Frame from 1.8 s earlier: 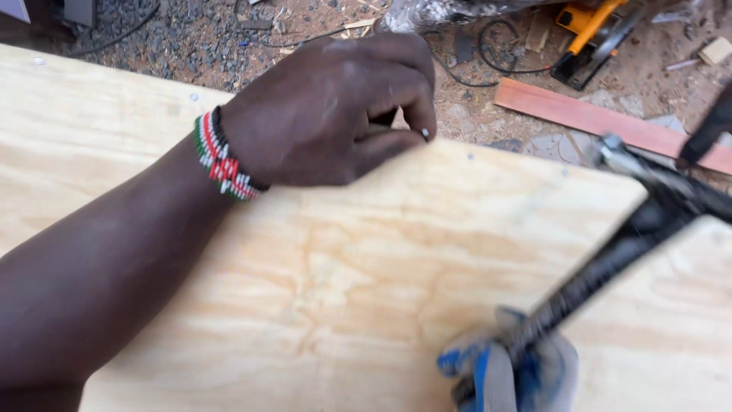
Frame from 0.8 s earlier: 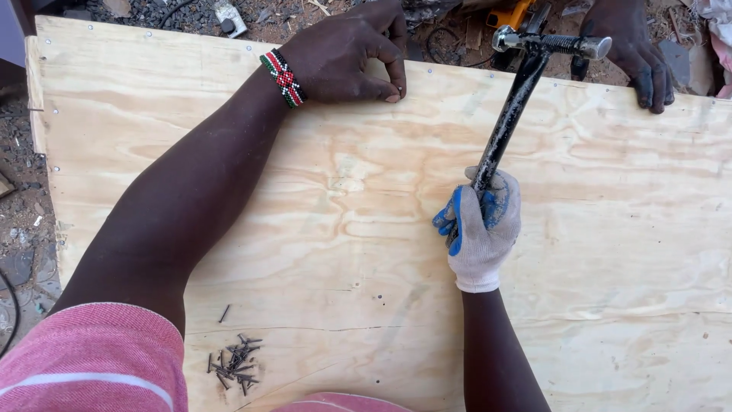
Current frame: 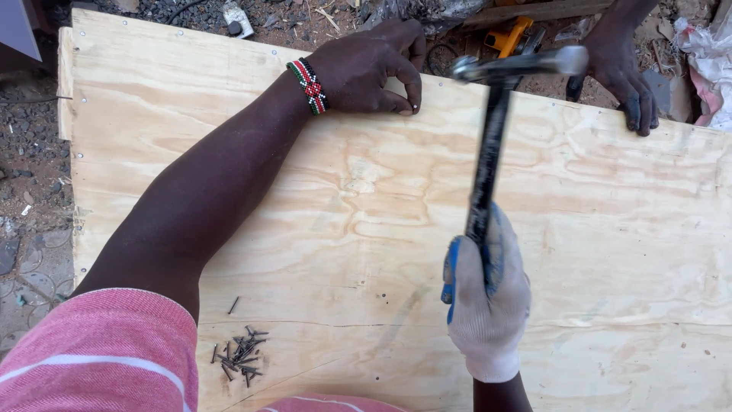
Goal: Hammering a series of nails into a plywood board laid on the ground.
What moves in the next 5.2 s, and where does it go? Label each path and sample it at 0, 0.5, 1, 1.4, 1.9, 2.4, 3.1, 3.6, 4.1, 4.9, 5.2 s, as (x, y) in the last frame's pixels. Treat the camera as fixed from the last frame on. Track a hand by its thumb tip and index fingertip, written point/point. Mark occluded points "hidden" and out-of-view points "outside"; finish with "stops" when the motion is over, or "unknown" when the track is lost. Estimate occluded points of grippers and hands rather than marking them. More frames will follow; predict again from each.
black metal hammer: (489, 154) (437, 176) (493, 165) (516, 168) (449, 166) (438, 165) (474, 156) (464, 154) (496, 162) (526, 180) (531, 188)
left hand: (408, 114)/(415, 106) (408, 117)/(414, 109) (407, 114)/(411, 109) (404, 112)/(415, 106) (396, 95)/(428, 96) (396, 89)/(423, 71) (399, 84)/(433, 69) (402, 83)/(431, 69) (405, 74)/(420, 64) (244, 293)/(233, 294) (262, 277)/(253, 280)
right hand: (461, 240)/(453, 212) (444, 241)/(469, 207) (470, 243)/(488, 208) (476, 248)/(493, 213) (437, 230)/(455, 201) (459, 231)/(475, 195) (467, 219)/(490, 188) (461, 215)/(469, 185) (482, 215)/(467, 203) (494, 226)/(485, 227) (495, 239)/(489, 234)

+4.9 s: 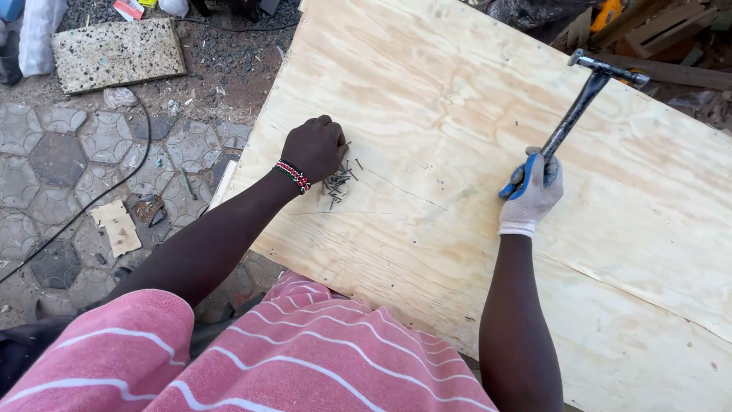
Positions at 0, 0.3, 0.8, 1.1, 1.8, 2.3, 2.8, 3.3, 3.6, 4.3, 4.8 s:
black metal hammer: (571, 117) (573, 125) (571, 125) (572, 122) (570, 121) (488, 160) (517, 151) (499, 158) (483, 159) stops
small nail: hidden (364, 136) (473, 97) (486, 94) (479, 120) (479, 120) (479, 120) (476, 122) hidden hidden hidden
left hand: (343, 148)/(336, 147) (359, 140)/(354, 140) (470, 98)/(476, 95) (482, 89)/(489, 90) (476, 118)/(481, 118) (468, 119)/(471, 122) (476, 121)/(476, 122) (472, 123)/(473, 119) (466, 122)/(476, 114) (457, 116)/(478, 111) (453, 112)/(484, 100)
right hand: (535, 152)/(528, 152) (534, 162)/(530, 159) (534, 161)/(528, 156) (533, 162)/(528, 156) (536, 161)/(528, 155) (472, 198)/(478, 213) (500, 194)/(493, 197) (482, 197)/(471, 211) (478, 193)/(469, 207) (465, 195)/(463, 216) (475, 186)/(475, 210)

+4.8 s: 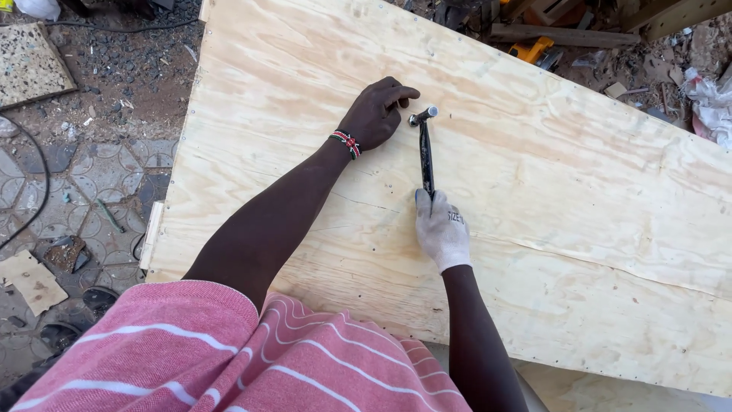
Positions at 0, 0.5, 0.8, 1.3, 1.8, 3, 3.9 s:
black metal hammer: (426, 160) (429, 159) (445, 189) (495, 270) (568, 303) (623, 387) (638, 354)
pile of small nails: hidden (285, 206) (285, 206) hidden hidden (505, 271) (514, 286)
left hand: (392, 110)/(419, 95) (302, 116)/(320, 106) (236, 203)/(246, 175) (327, 174)/(360, 178) (458, 200)/(469, 223) (479, 257)/(473, 248) (463, 240)/(450, 224)
right hand: (425, 184)/(427, 206) (432, 184)/(434, 204) (440, 217)/(433, 237) (485, 303)/(468, 319) (551, 327)/(526, 336) outside/(595, 393) (619, 384)/(620, 371)

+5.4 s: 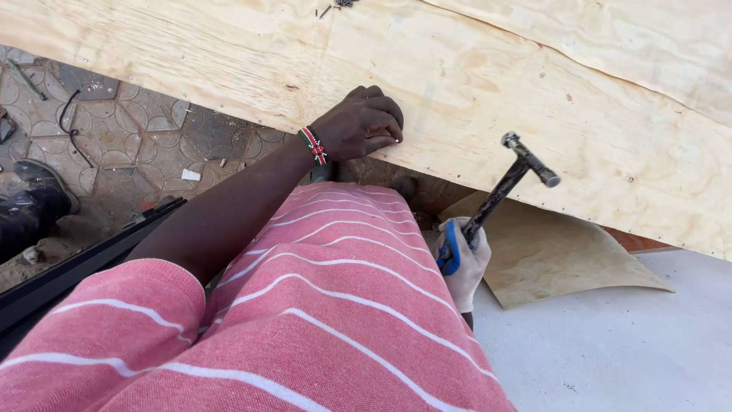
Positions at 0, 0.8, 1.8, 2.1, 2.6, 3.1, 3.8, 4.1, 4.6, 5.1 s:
black metal hammer: (496, 197) (461, 186) (426, 155) (422, 159) (442, 165) (430, 156) (443, 165) (422, 162) (436, 156) (431, 157)
small nail: (398, 141) (411, 109) stops
left hand: (399, 141)/(399, 135) (410, 108)/(408, 110) (408, 108)/(406, 107) (410, 109)/(408, 110) (408, 110)/(405, 110) (408, 107)/(402, 106) (408, 110)/(408, 109) (410, 110)/(410, 111) (409, 112)/(409, 111) (434, 68)/(442, 22)
right hand: (456, 220)/(447, 225) (429, 215)/(424, 224) (423, 197)/(405, 199) (426, 201)/(414, 210) (431, 202)/(419, 211) (422, 196)/(411, 207) (435, 203)/(420, 213) (416, 203)/(407, 214) (420, 205)/(416, 204) (426, 197)/(408, 213)

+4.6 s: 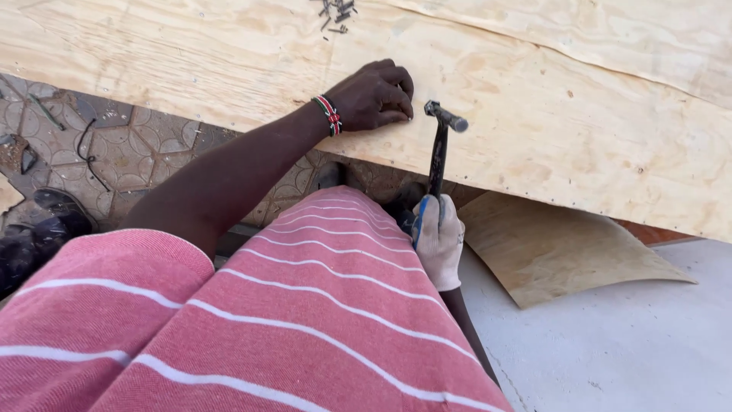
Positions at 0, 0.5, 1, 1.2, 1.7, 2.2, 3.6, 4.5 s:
black metal hammer: (438, 162) (433, 164) (445, 166) (437, 164) (459, 173) (488, 119) (440, 36) (437, 70)
left hand: (409, 122)/(409, 121) (431, 79)/(436, 36) (428, 79)/(437, 39) (427, 79)/(436, 38) (423, 81)/(435, 44) (394, 95)/(410, 70) (416, 128)/(408, 64) (405, 127)/(400, 119)
right hand: (425, 211)/(421, 210) (431, 203)/(414, 220) (437, 212)/(424, 221) (427, 202)/(414, 222) (434, 218)/(439, 213) (462, 99)/(455, 138) (427, 9)/(434, 40) (460, 29)/(440, 55)

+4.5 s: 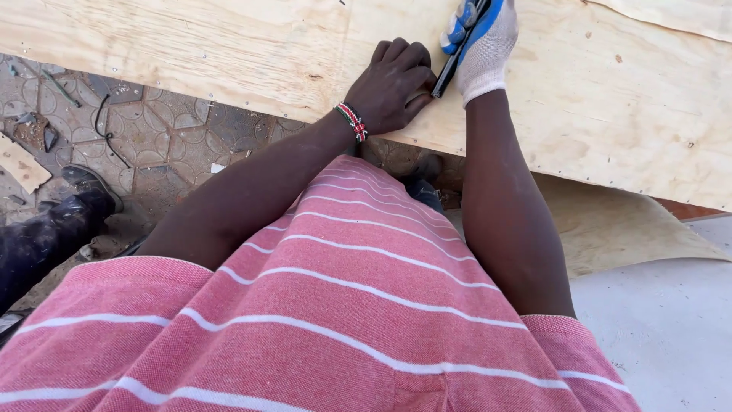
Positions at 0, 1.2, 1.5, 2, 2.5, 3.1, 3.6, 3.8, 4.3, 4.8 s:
black metal hammer: (471, 32) (625, 54) (509, 119) (484, 167) (471, 148) (473, 144) (456, 137) (470, 146) (488, 173) (455, 138)
left hand: (433, 100)/(428, 90) (434, 90)/(438, 88) (434, 91)/(438, 90) (440, 94)/(440, 92) (442, 91)/(442, 90) (439, 89)/(438, 90) (436, 90)/(436, 89) (436, 92)/(438, 93) (419, 92)/(452, 61) (417, 91)/(451, 64)
right hand: outside/(476, 15) (614, 19)/(654, 21) (479, 161)/(491, 184) (462, 207)/(469, 229) (458, 190)/(444, 195) (460, 184)/(443, 198) (448, 184)/(440, 182) (460, 187)/(453, 190) (473, 205)/(457, 196) (446, 186)/(447, 165)

